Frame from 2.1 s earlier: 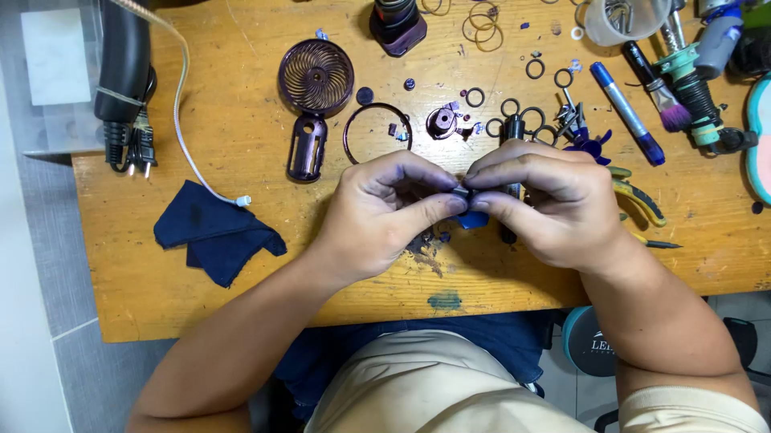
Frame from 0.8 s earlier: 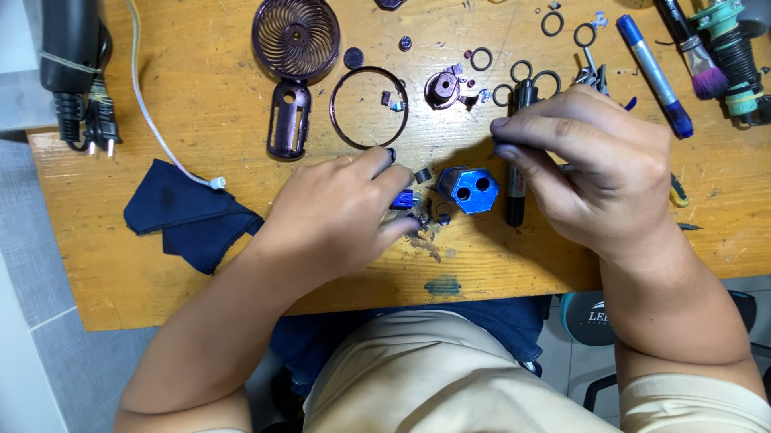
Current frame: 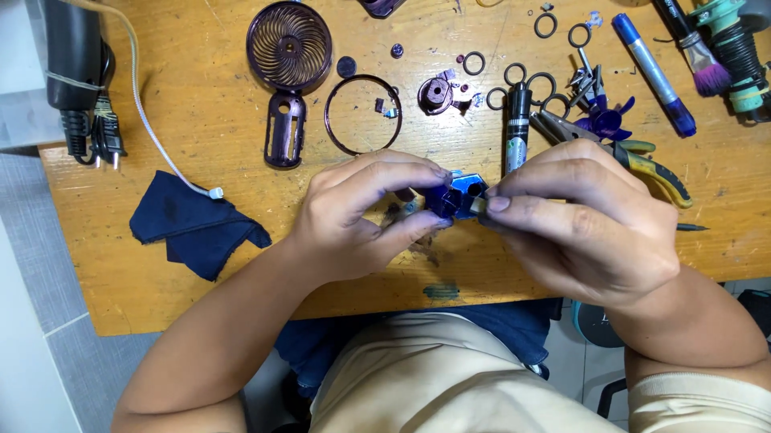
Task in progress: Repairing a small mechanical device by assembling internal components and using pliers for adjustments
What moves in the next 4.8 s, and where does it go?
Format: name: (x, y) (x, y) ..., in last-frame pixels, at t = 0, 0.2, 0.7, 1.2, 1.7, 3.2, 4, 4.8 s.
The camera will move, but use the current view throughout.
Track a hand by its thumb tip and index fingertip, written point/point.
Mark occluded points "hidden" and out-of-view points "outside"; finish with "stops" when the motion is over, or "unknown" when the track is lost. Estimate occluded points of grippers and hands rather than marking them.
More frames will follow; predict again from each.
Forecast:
blue motor housing: (443, 201) (444, 201) (438, 195) (443, 196) (444, 197) (411, 163) (437, 194) (430, 177)
small curved gray magnet: (478, 206) (471, 205) (458, 196) (460, 194) (459, 196) hidden hidden hidden
left hand: (445, 217)/(439, 178) (448, 214)/(440, 177) (442, 202)/(434, 177) (446, 203)/(439, 183) (444, 205)/(440, 189) (416, 177)/(410, 141) (436, 200)/(443, 168) (427, 189)/(433, 152)
right hand: (492, 217)/(495, 204) (483, 213)/(480, 206) (472, 215)/(464, 196) (466, 209)/(472, 193) (459, 213)/(469, 197) (444, 200)/(460, 149) (450, 219)/(457, 182) (468, 221)/(463, 166)

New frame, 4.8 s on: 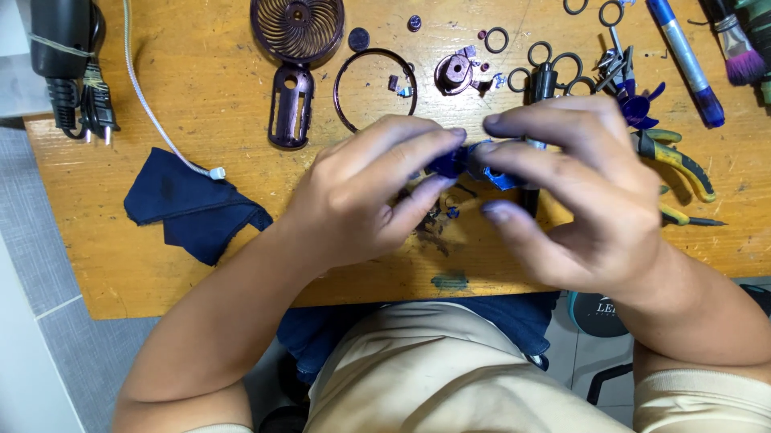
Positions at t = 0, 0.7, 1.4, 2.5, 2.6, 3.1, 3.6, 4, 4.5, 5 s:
blue motor housing: (449, 162) (414, 121) (438, 146) (458, 169) (458, 172) (458, 176) (457, 175) (455, 173) (453, 166) (407, 110)
left hand: (445, 175)/(456, 135) (413, 140)/(416, 95) (438, 166)/(442, 121) (457, 186)/(459, 145) (457, 185)/(457, 147) (453, 182)/(457, 154) (456, 184)/(457, 152) (456, 187)/(452, 149) (444, 182)/(457, 140) (410, 135)/(401, 76)
right hand: (491, 210)/(487, 151) (435, 240)/(423, 173) (507, 203)/(493, 184) (506, 193)/(501, 183) (504, 196)/(503, 183) (488, 191)/(483, 184) (488, 187)/(479, 175) (484, 199)/(489, 179) (505, 193)/(505, 161) (480, 231)/(475, 144)

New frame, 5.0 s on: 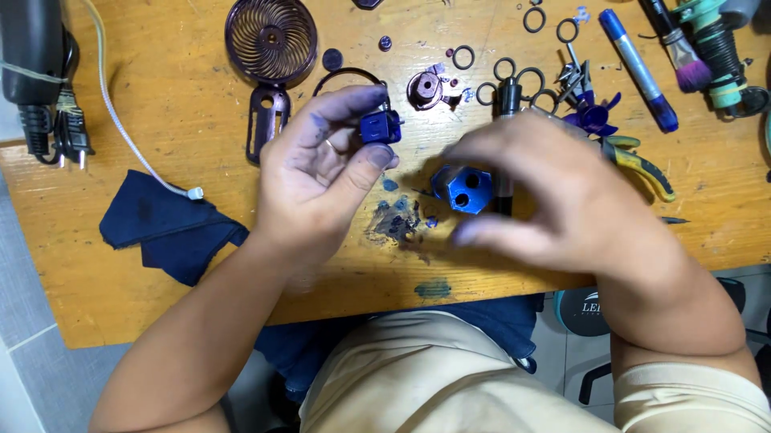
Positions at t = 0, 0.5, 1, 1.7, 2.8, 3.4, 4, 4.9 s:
blue motor housing: (381, 127) (342, 99) (312, 76) (401, 183) (417, 181) (421, 183) stops
black motor end cap: hidden (362, 162) (399, 165) (456, 168) (449, 181) stops
left hand: (385, 151)/(374, 95) (349, 121)/(336, 79) (307, 104)/(318, 41) (393, 206)/(414, 163) (415, 209)/(423, 156) (420, 209)/(428, 158) stops
right hand: (456, 239)/(447, 157) (526, 73)/(524, 54) (362, 187)/(372, 178) (457, 184)/(450, 126) (442, 202)/(474, 164) (439, 199)/(468, 172) (439, 199)/(460, 177) (446, 206)/(460, 181)

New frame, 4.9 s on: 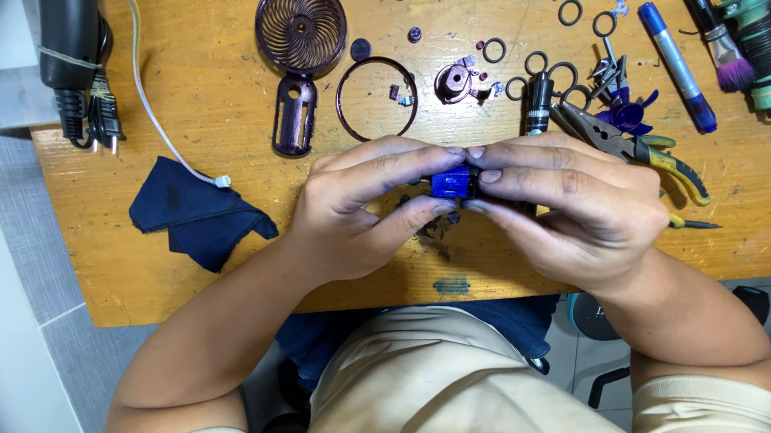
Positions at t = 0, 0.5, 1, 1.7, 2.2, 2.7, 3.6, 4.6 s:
blue motor housing: (451, 182) (454, 183) (448, 172) (448, 178) (446, 174) (451, 193) (469, 177) (468, 195)
black motor end cap: (473, 182) (476, 181) (468, 177) (474, 182) (465, 189) (469, 198) (489, 173) (491, 199)
left hand: (445, 200)/(451, 155) (452, 207)/(455, 157) (439, 191)/(441, 149) (443, 202)/(443, 168) (440, 195)/(457, 159) (445, 204)/(474, 184) outside/(489, 419) (451, 195)/(457, 187)
right hand: (471, 202)/(487, 178) (469, 197)/(490, 173) (473, 186)/(482, 169) (480, 191)/(479, 157) (457, 211)/(474, 162) (460, 213)/(479, 170) (475, 190)/(500, 149) (476, 220)/(491, 172)

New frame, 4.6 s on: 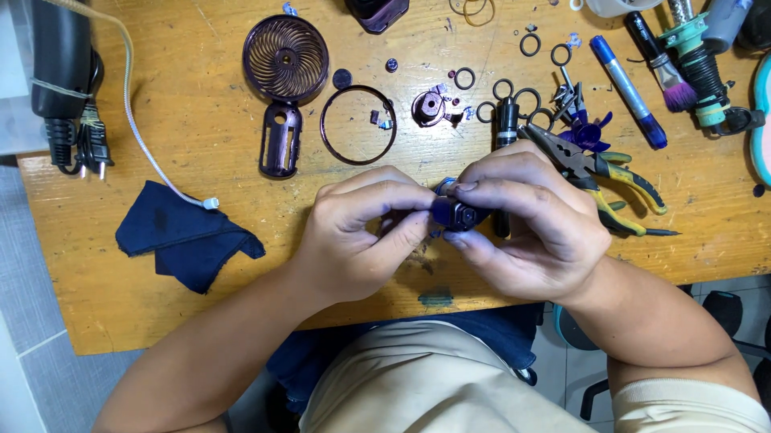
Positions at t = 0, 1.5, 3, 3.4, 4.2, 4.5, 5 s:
blue motor housing: (445, 212) (445, 208) (431, 193) (428, 191) (396, 161) (408, 165) (407, 162)
black motor end cap: (465, 215) (468, 209) (455, 192) (452, 192) (459, 148) (445, 165) (445, 165)
motor rotor with thin shaft: hidden hidden hidden (446, 189) (431, 173) (425, 167) (450, 165)
left hand: (430, 212)/(435, 205) (429, 213)/(430, 202) (430, 216)/(427, 172) (430, 214)/(425, 168) (390, 172)/(412, 132) (405, 174)/(423, 135) (411, 176)/(415, 141)
right hand: (452, 234)/(463, 190) (456, 228)/(469, 184) (447, 204)/(457, 171) (444, 204)/(459, 170) (461, 166)/(455, 132) (475, 135)/(467, 114) (472, 164)/(477, 160)

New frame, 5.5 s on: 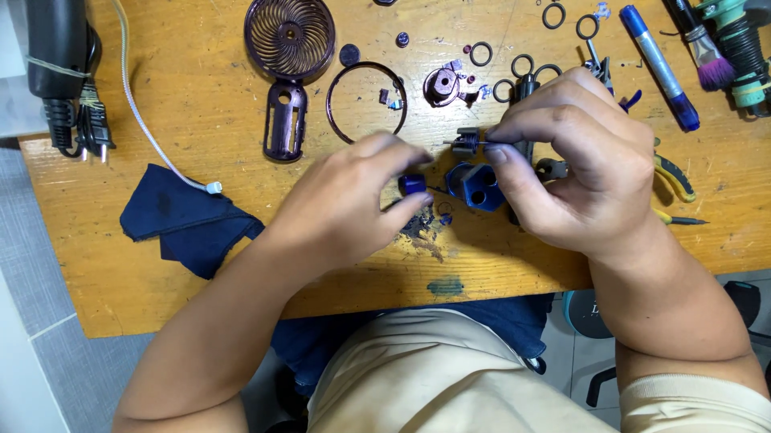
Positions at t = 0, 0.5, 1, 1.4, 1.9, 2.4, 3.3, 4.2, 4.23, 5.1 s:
blue motor housing: (413, 184) (411, 180) (409, 175) (407, 171) (407, 171) (407, 171) (407, 171) hidden hidden (470, 189)
motor rotor with thin shaft: (467, 143) (459, 170) (473, 129) (461, 139) (457, 153) (463, 133) (471, 127) (480, 169) (475, 172) (475, 189)
left hand: (426, 198)/(427, 153) (451, 175)/(446, 156) (432, 200)/(423, 180) (440, 193)/(424, 166) (411, 146)/(420, 119) (396, 215)/(379, 199) (434, 169)/(423, 127) (459, 197)/(452, 169) (455, 193)/(451, 170) (472, 201)/(474, 176)
right hand: (494, 137)/(497, 136) (465, 166)/(475, 167) (499, 125)/(504, 127) (484, 135)/(486, 133) (471, 152)/(478, 148) (484, 126)/(487, 128) (492, 118)/(491, 114) (506, 158)/(496, 152) (502, 160)/(492, 155) (510, 159)/(496, 143)

